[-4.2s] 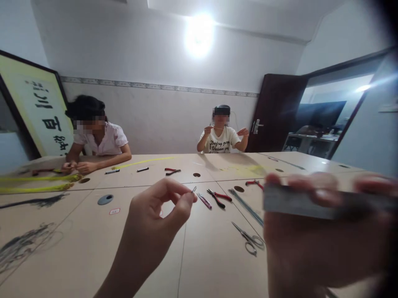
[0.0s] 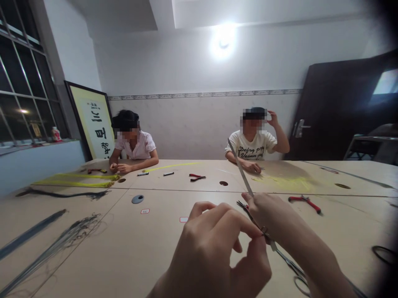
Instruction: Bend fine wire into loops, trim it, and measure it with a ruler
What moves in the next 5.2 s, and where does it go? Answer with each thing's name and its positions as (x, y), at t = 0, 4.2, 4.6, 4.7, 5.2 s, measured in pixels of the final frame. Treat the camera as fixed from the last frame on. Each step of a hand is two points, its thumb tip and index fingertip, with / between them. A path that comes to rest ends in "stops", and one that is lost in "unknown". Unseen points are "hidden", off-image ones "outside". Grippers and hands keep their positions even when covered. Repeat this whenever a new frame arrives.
small fine wire loop: (266, 233) (267, 242) (280, 254) (283, 259) (282, 262)
steel ruler: (248, 185) hidden outside (234, 149) (202, 184)
left hand: (244, 230)/(255, 241) (235, 236)/(262, 262) (248, 239)/(269, 268) stops

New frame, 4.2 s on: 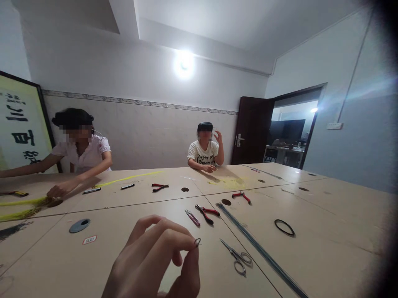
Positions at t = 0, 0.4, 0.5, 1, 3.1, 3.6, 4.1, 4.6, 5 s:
small fine wire loop: (198, 242) (206, 249) (208, 253) (204, 256) (182, 217) (179, 217) (179, 214) (179, 213) (179, 210)
steel ruler: hidden (281, 121) (183, 160) (157, 196) (187, 113) (202, 127) (180, 128) (194, 126) (217, 127)
left hand: (175, 243)/(191, 261) (185, 243)/(196, 265) (186, 244)/(198, 267) (184, 243)/(195, 265) (179, 217)/(180, 236) (178, 220)/(177, 242) (173, 219)/(177, 225) (173, 220)/(179, 231) (174, 218)/(177, 231)

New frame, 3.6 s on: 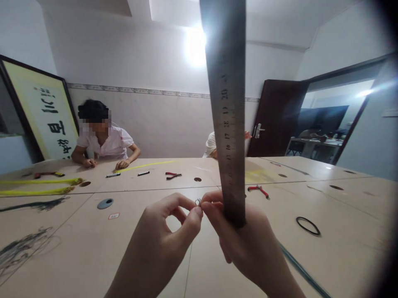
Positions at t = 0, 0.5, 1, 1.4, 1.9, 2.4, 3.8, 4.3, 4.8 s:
small fine wire loop: (198, 203) (197, 200) (198, 199) (198, 196) (194, 193) (202, 203) (207, 212) stops
steel ruler: (228, 108) (200, 110) (217, 107) (247, 107) (318, 203) (307, 212) (315, 212) stops
left hand: (198, 205)/(196, 227) (192, 204)/(195, 210) (192, 205)/(198, 216) (193, 203)/(197, 216) (189, 199)/(195, 211) (190, 202)/(199, 221) (199, 210)/(212, 229) (196, 209)/(210, 228) (195, 209)/(209, 230)
right hand: (205, 202)/(200, 212) (203, 200)/(202, 215) (206, 200)/(205, 216) (208, 200)/(209, 210) (327, 184)/(264, 192) (266, 194)/(247, 215) (260, 195)/(247, 221) (258, 191)/(245, 217) (255, 194)/(244, 219)

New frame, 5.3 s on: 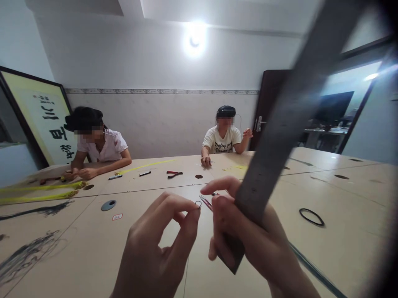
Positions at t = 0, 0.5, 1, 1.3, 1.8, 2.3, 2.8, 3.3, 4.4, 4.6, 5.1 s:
small fine wire loop: (198, 204) (198, 201) (187, 196) (190, 199) (196, 205) (196, 207) stops
steel ruler: (286, 124) (291, 115) (299, 148) hidden hidden hidden hidden hidden hidden hidden (295, 210)
left hand: (189, 208)/(198, 220) (189, 209)/(197, 219) (181, 202)/(187, 216) (182, 204)/(189, 217) (189, 212)/(198, 228) (185, 208)/(195, 225) (185, 212)/(202, 226) (186, 212)/(200, 226) (186, 208)/(200, 223) (185, 209)/(199, 220) (184, 211)/(195, 227)
right hand: (214, 190)/(202, 192) (200, 200)/(198, 209) (224, 188)/(212, 202) (320, 186)/(247, 212) (254, 203)/(243, 226) (259, 200)/(245, 227) (258, 195)/(244, 222) (256, 197)/(242, 224) (256, 195)/(245, 225) (255, 194)/(244, 222) (256, 197)/(245, 227)

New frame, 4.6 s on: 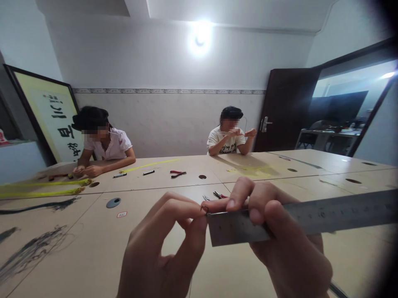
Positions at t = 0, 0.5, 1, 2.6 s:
small fine wire loop: (204, 210) (204, 211) (204, 211) (183, 180)
left hand: (192, 209)/(208, 222) (191, 211)/(203, 228) (192, 211)/(204, 228) (174, 184)/(179, 192)
right hand: (268, 197)/(256, 226) (269, 200)/(257, 231) (269, 201)/(253, 227) (185, 185)/(183, 191)

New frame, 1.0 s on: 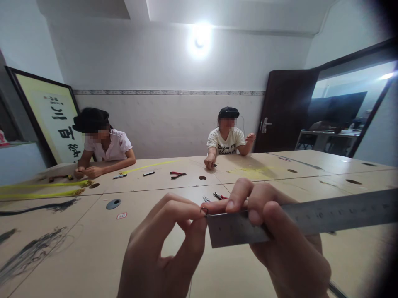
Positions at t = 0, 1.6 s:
small fine wire loop: (203, 212) (182, 181)
left hand: (192, 212)/(204, 229) (174, 185)/(179, 193)
right hand: (267, 202)/(252, 228) (185, 186)/(183, 192)

